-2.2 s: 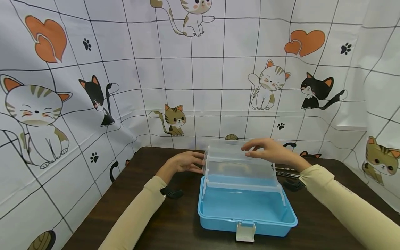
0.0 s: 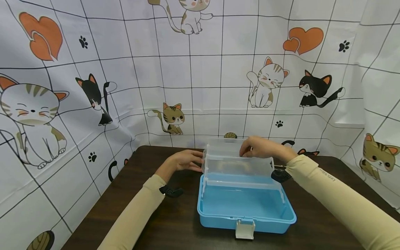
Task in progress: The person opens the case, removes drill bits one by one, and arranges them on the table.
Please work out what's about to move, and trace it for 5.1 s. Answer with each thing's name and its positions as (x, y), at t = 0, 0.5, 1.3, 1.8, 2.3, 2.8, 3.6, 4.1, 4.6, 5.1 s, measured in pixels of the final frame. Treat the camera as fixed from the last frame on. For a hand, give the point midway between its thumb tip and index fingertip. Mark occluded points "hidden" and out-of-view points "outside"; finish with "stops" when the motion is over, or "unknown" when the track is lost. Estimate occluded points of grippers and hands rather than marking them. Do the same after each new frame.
thin metal drill bit: hidden hidden (240, 153) (256, 149) (275, 150) (285, 157) (282, 170) (282, 173) (282, 173) (286, 175)
right hand: (239, 157) (237, 156) (243, 153) (259, 149) (278, 151) (286, 159) (282, 170) stops

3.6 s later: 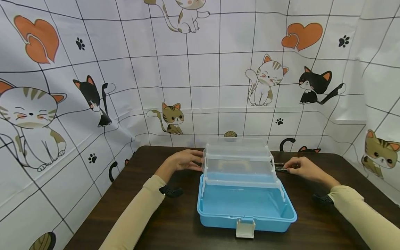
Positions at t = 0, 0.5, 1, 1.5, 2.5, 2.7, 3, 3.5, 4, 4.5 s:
right hand: (283, 168) (282, 171) (282, 171) (282, 168) (263, 150) (255, 149) (245, 150) (237, 153) stops

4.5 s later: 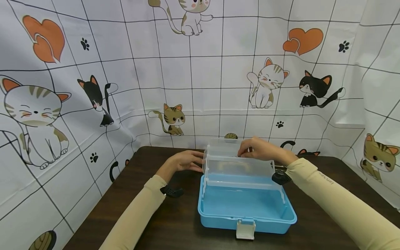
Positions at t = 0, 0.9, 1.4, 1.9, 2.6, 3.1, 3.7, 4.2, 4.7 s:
thin metal drill bit: hidden (240, 151) (257, 150) (277, 150) (282, 166) (283, 173) stops
right hand: (237, 157) (245, 152) (261, 151) (281, 153) (284, 166) (285, 174) (285, 174) (285, 174) (283, 169)

